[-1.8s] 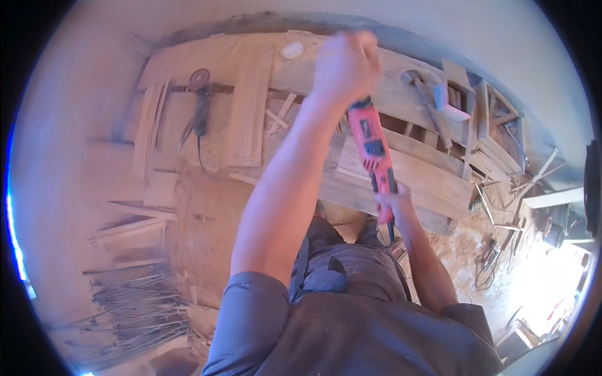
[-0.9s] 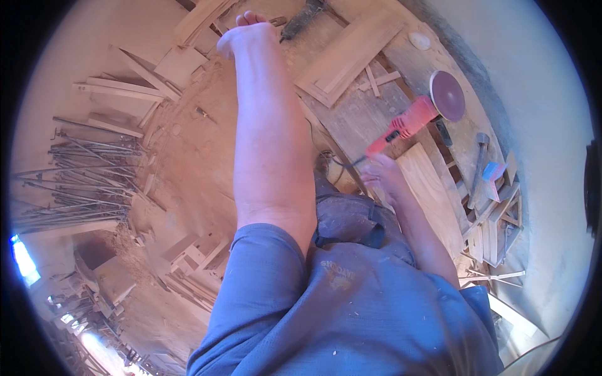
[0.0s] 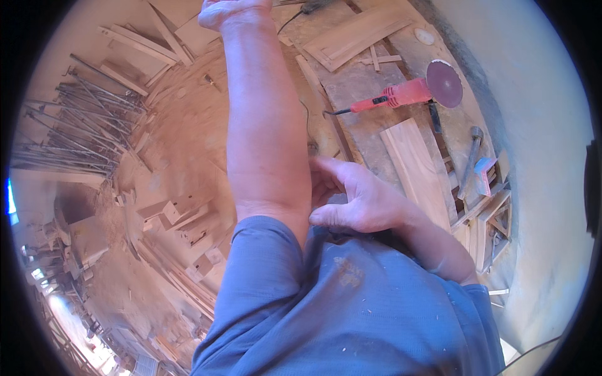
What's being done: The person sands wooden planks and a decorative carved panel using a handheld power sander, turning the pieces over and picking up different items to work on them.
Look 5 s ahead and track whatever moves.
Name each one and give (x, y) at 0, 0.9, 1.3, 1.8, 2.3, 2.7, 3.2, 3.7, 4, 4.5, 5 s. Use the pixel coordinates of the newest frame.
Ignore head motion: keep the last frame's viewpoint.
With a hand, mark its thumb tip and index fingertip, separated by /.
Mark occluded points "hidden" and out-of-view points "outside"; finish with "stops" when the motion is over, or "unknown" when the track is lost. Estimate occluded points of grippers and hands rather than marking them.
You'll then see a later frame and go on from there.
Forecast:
light wooden plank: (418, 174) (418, 174) (418, 174) (418, 174) (411, 177) (412, 186) (411, 127) (370, 11) (380, 39) (370, 38) (382, 20)
left hand: (210, 4)/outside (186, 37)/(193, 25) (187, 50)/(194, 38) (181, 81)/(189, 63) (234, 161)/(234, 168) (237, 200)/(236, 201) (237, 160)/(236, 158) (180, 117)/(181, 117) (184, 135)/(184, 135) (180, 114)/(181, 114) (212, 46)/(210, 47)
right hand: (313, 220)/(294, 173) (257, 159)/(217, 124) (264, 170)/(218, 145) (409, 200)/(421, 183) (419, 215)/(442, 199) (426, 224)/(432, 224) (424, 182)/(426, 191) (337, 49)/(342, 48) (364, 91)/(373, 95) (340, 85)/(344, 90) (354, 84)/(354, 85)

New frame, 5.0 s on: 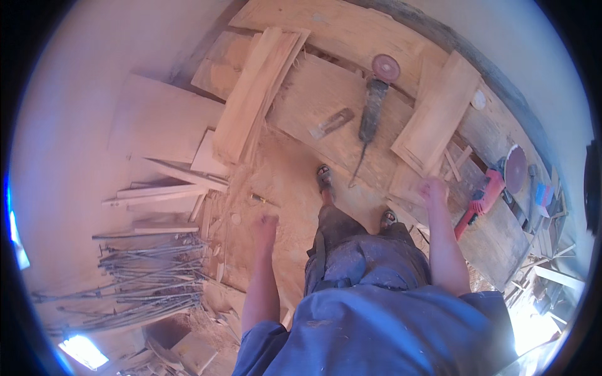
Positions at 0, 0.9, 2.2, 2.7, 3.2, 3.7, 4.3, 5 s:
red power sander: (489, 193) (489, 193) (489, 193) (481, 179) (472, 192) (496, 263) (489, 275) (489, 273)
light wooden plank: (247, 94) (254, 78) (476, 287) (505, 262) (505, 257) stops
left hand: (278, 214)/(274, 213) (239, 101)/(232, 98) (479, 238)/(476, 231) (483, 187)/(476, 164) (480, 187)/(474, 175) (498, 259)/(499, 252) (491, 287)/(495, 279) (485, 258)/(482, 254)
right hand: (431, 180)/(431, 179) (397, 212)/(409, 210) (458, 286)/(462, 281) (491, 263)/(491, 260) (483, 257)/(479, 257) (460, 307)/(456, 296) (474, 313)/(478, 305) (472, 306)/(471, 306)

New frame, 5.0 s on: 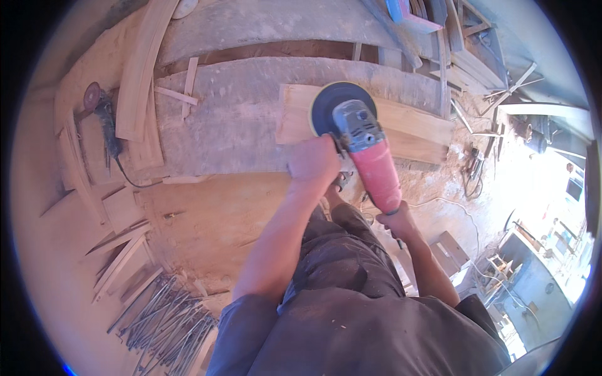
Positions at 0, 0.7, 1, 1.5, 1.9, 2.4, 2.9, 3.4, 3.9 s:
red power sander: (371, 162) (380, 152) (432, 164) (448, 169) (380, 135) (371, 156) (354, 169) (339, 173) (404, 185)
left hand: (328, 152)/(324, 149) (336, 141)/(328, 139) (399, 145)/(391, 140) (422, 143)/(417, 140) (333, 120)/(327, 114) (324, 138)/(320, 136) (305, 157)/(304, 155) (300, 166)/(292, 162) (369, 169)/(360, 159)
right hand: (379, 218)/(383, 215) (386, 208)/(385, 197) (419, 214)/(418, 207) (424, 215)/(426, 218) (381, 199)/(384, 198) (373, 213)/(378, 214) (370, 218)/(373, 208) (362, 221)/(360, 210) (390, 234)/(388, 225)

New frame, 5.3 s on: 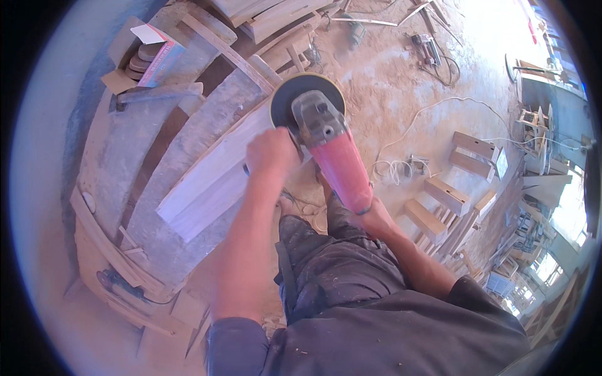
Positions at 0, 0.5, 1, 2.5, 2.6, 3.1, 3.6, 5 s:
red power sander: (335, 158) (331, 158) (327, 145) (309, 145) (290, 154) (200, 213) (221, 208) (326, 152)
left hand: (290, 156)/(280, 152) (279, 157)/(273, 155) (278, 147)/(271, 144) (258, 149)/(254, 145) (242, 162)/(238, 158) (182, 225)/(180, 222) (189, 220)/(188, 215) (281, 153)/(273, 148)
right hand: (350, 219)/(351, 208) (352, 212)/(351, 205) (351, 204)/(354, 198) (341, 206)/(347, 205) (326, 212)/(331, 209) (250, 244)/(256, 230) (263, 247)/(272, 243) (351, 212)/(352, 201)

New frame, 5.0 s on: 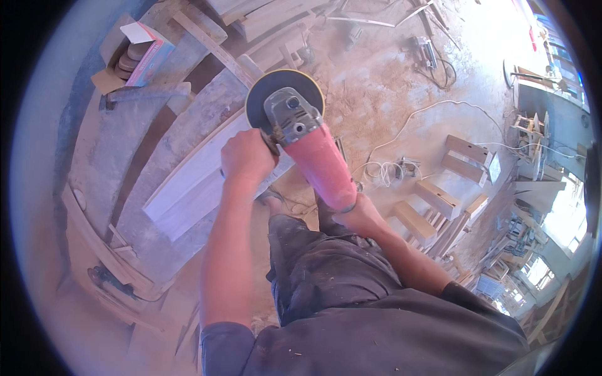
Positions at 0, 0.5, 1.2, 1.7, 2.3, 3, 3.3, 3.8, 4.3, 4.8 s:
red power sander: (313, 155) (310, 167) (275, 175) (283, 168) (280, 166) (296, 168) (248, 200) (225, 231) (224, 234) (213, 222)
left hand: (267, 156)/(259, 151) (267, 172)/(262, 168) (240, 182)/(235, 179) (246, 175)/(240, 173) (244, 175)/(238, 173) (252, 181)/(245, 177) (214, 218)/(208, 214) (197, 250)/(196, 244) (192, 253)/(195, 250) (184, 245)/(187, 240)
right hand: (337, 216)/(338, 205) (343, 218)/(342, 206) (334, 216)/(324, 206) (339, 213)/(330, 203) (340, 210)/(332, 200) (339, 216)/(336, 206) (298, 235)/(297, 224) (272, 254)/(277, 244) (276, 258)/(281, 245) (272, 251)/(279, 240)

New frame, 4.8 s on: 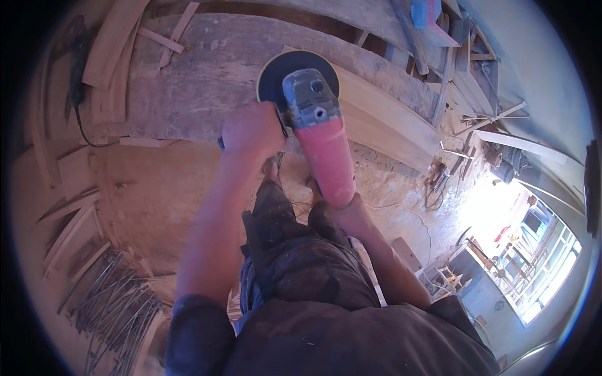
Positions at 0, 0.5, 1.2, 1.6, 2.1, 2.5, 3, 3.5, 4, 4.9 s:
red power sander: (322, 144) (316, 143) (315, 169) (371, 191) (412, 204) (375, 190) (318, 168) (322, 168) (389, 202) (360, 184)
left hand: (274, 127)/(273, 125) (268, 129)/(267, 121) (279, 153)/(272, 147) (353, 169)/(345, 163) (404, 175)/(401, 170) (356, 161)/(352, 154) (278, 150)/(270, 137) (288, 149)/(284, 139) (385, 176)/(382, 166) (354, 168)/(355, 154)
right hand: (331, 214)/(336, 210) (326, 217)/(329, 217) (328, 228)/(326, 217) (358, 241)/(356, 232) (378, 243)/(378, 244) (350, 238)/(351, 232) (319, 228)/(319, 216) (335, 228)/(331, 216) (369, 245)/(366, 236) (355, 238)/(353, 226)

